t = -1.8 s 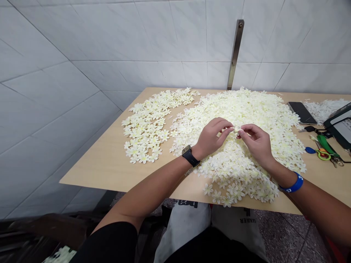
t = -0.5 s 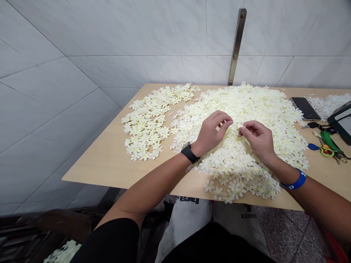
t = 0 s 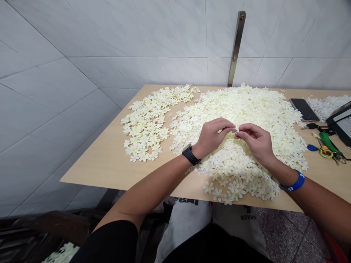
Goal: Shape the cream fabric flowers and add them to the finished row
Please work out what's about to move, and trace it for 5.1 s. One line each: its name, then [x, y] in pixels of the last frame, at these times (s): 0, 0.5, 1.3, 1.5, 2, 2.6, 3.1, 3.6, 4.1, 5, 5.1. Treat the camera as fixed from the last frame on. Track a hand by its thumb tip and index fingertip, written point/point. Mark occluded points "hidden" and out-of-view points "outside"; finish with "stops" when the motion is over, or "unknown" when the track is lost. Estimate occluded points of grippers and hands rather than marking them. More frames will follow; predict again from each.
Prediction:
small stack of cream fabric flowers: [237, 130] [237, 130] [238, 129] [240, 127] [235, 128] [236, 130] [243, 125] [237, 130] stops
left hand: [235, 128]/[235, 130] [234, 128]/[235, 132] [236, 126]/[238, 126] [239, 131]/[239, 126] [235, 127]/[235, 129] [237, 129]/[233, 132] [227, 122]/[227, 118] [234, 126]/[234, 128] [239, 130]/[239, 127] [222, 116]/[220, 122] [223, 116]/[221, 123]
right hand: [236, 132]/[238, 131] [237, 132]/[238, 133] [241, 132]/[244, 134] [242, 130]/[245, 133] [246, 128]/[244, 129] [237, 131]/[237, 134] [246, 123]/[246, 127] [236, 130]/[241, 135] [236, 131]/[242, 137] [240, 128]/[241, 133] [241, 129]/[241, 132]

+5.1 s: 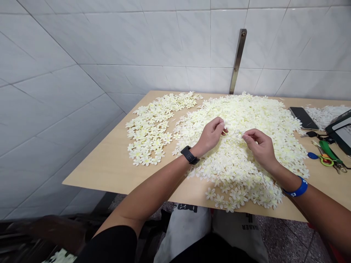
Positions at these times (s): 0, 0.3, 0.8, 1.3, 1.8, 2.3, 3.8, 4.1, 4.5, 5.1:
left hand: [226, 123]/[223, 129] [232, 127]/[226, 125] [233, 129]/[230, 130] [241, 139]/[242, 135] [234, 131]/[232, 132] [237, 134]/[238, 136] [235, 130]/[231, 137] [239, 136]/[233, 144] [232, 126]/[229, 135] [227, 132]/[224, 140]
right hand: [243, 135]/[243, 139] [244, 135]/[244, 138] [246, 134]/[245, 137] [241, 137]/[243, 142] [241, 137]/[242, 136] [240, 138]/[239, 139] [238, 138]/[239, 140] [236, 140]/[239, 141] [240, 138]/[240, 137] [240, 138]/[239, 135]

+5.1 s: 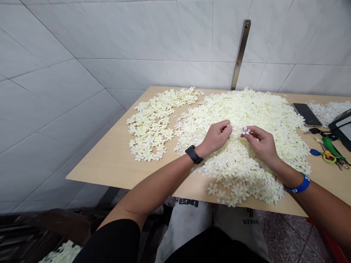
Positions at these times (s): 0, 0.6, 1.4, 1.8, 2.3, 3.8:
left hand: [229, 128]/[227, 136] [231, 124]/[233, 120] [242, 131]/[239, 133] [214, 115]/[220, 112] [249, 245]/[261, 217] [279, 218]/[280, 186]
right hand: [243, 134]/[241, 132] [246, 134]/[241, 132] [242, 134]/[239, 134] [243, 133]/[241, 133] [250, 132]/[244, 132] [286, 115]/[270, 114]

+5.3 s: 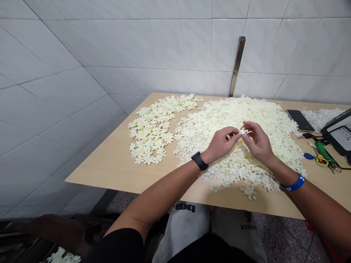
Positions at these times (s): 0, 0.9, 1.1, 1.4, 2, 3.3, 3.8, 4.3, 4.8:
left hand: [243, 135]/[241, 137] [242, 134]/[242, 131] [241, 135]/[242, 136] [243, 135]/[240, 137] [240, 134]/[240, 135] [237, 132]/[238, 135] [236, 131]/[236, 129] [228, 124]/[228, 125] [237, 132]/[239, 135]
right hand: [242, 137]/[242, 124] [245, 132]/[245, 137] [240, 136]/[243, 135] [243, 133]/[244, 136] [240, 134]/[241, 136] [241, 136]/[242, 134] [241, 133]/[244, 132] [242, 133]/[245, 132] [239, 137]/[242, 135]

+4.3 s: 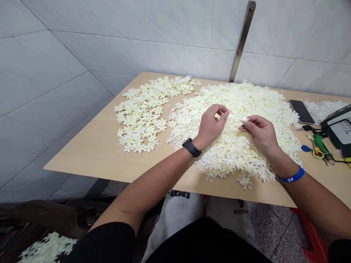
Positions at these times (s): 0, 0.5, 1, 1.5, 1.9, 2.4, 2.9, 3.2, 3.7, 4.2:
left hand: [228, 112]/[228, 113] [238, 121]/[239, 125] [239, 121]/[238, 125] [235, 115]/[233, 114] [238, 121]/[238, 125] [236, 118]/[235, 120] [240, 122]/[240, 126] [242, 122]/[240, 126] [242, 120]/[238, 124] [242, 118]/[237, 123]

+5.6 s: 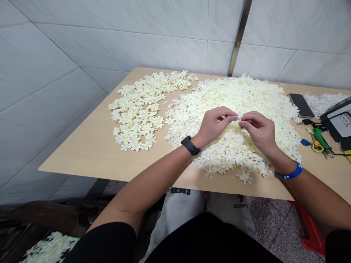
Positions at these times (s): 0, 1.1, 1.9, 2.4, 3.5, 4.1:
left hand: [240, 116]/[238, 120] [228, 108]/[227, 108] [243, 118]/[238, 121] [241, 114]/[235, 119] [233, 112]/[232, 109] [238, 118]/[238, 121]
right hand: [238, 123]/[239, 123] [242, 119]/[243, 122] [240, 121]/[241, 123] [240, 121]/[241, 124] [246, 114]/[245, 118] [242, 118]/[241, 121]

